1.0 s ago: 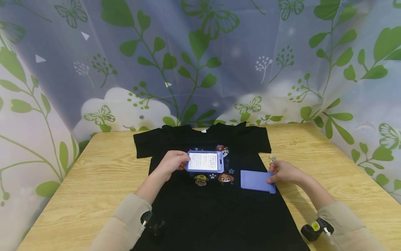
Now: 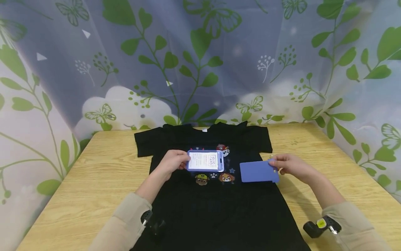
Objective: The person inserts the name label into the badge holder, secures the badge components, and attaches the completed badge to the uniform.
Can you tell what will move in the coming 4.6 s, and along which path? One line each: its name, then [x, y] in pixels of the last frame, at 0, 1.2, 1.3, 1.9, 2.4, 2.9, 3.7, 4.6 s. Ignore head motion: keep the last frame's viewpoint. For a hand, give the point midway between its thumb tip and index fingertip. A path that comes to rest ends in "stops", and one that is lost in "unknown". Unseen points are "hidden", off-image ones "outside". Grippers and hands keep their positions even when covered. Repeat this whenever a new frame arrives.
blue plastic badge back cover: [258, 172] [240, 161] [240, 161] [237, 162] [236, 162] [236, 161] [233, 162] [232, 163]
right hand: [267, 163] [248, 153] [247, 153] [244, 153] [243, 154] [243, 154] [241, 154] [239, 154]

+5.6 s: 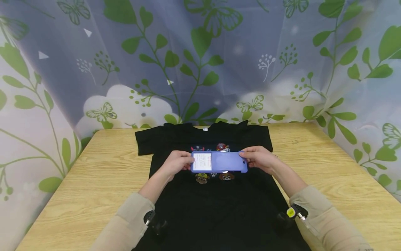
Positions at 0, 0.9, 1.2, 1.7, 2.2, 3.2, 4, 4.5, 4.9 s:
blue plastic badge back cover: [229, 162] [227, 161] [227, 162] [223, 163] [220, 163] [216, 163] [212, 164] [213, 159] [214, 160]
right hand: [237, 154] [239, 154] [238, 154] [234, 154] [232, 154] [228, 154] [225, 155] [229, 156] [229, 157]

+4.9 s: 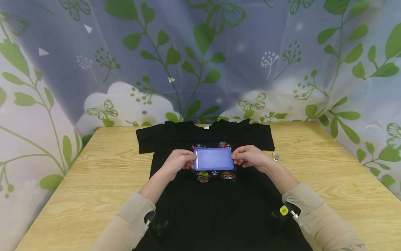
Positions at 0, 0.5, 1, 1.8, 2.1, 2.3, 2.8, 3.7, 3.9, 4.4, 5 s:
right hand: [231, 156] [231, 157] [230, 157] [229, 155] [228, 154] [229, 154] [241, 146] [272, 146] [275, 148] [274, 152] [271, 153]

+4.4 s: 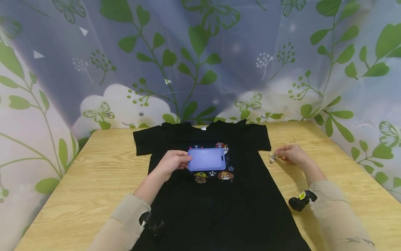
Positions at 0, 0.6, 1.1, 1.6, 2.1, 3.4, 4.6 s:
small metal badge clip: [273, 158] [271, 158] [273, 160] [274, 155] [268, 149] [234, 153] [233, 153]
right hand: [271, 152] [267, 153] [270, 156] [271, 153] [264, 149] [232, 152] [230, 153]

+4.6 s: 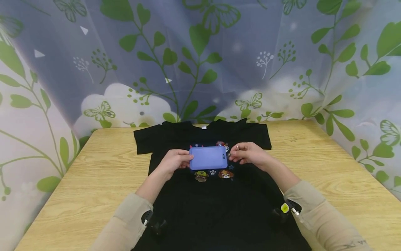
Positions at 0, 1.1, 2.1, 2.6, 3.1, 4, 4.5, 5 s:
blue badge holder frame with white name card: [208, 158] [204, 156] [200, 158] [209, 165] [207, 173] [206, 174] [207, 174] [210, 171]
blue plastic badge back cover: [208, 158] [204, 156] [200, 158] [209, 165] [207, 173] [206, 174] [207, 174] [210, 171]
small metal badge clip: [234, 151] [229, 149] [220, 147] [218, 149] [217, 152] [215, 146] stops
left hand: [195, 155] [191, 156] [195, 156] [201, 153] [209, 159] [210, 156] stops
right hand: [230, 152] [227, 150] [217, 148] [216, 152] [215, 154] [212, 145] stops

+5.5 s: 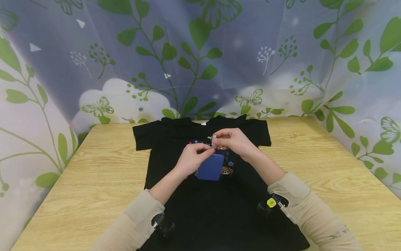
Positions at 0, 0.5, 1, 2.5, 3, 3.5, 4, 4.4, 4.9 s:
left hand: [214, 150] [212, 151] [212, 150] [212, 150] [210, 149] [207, 143] stops

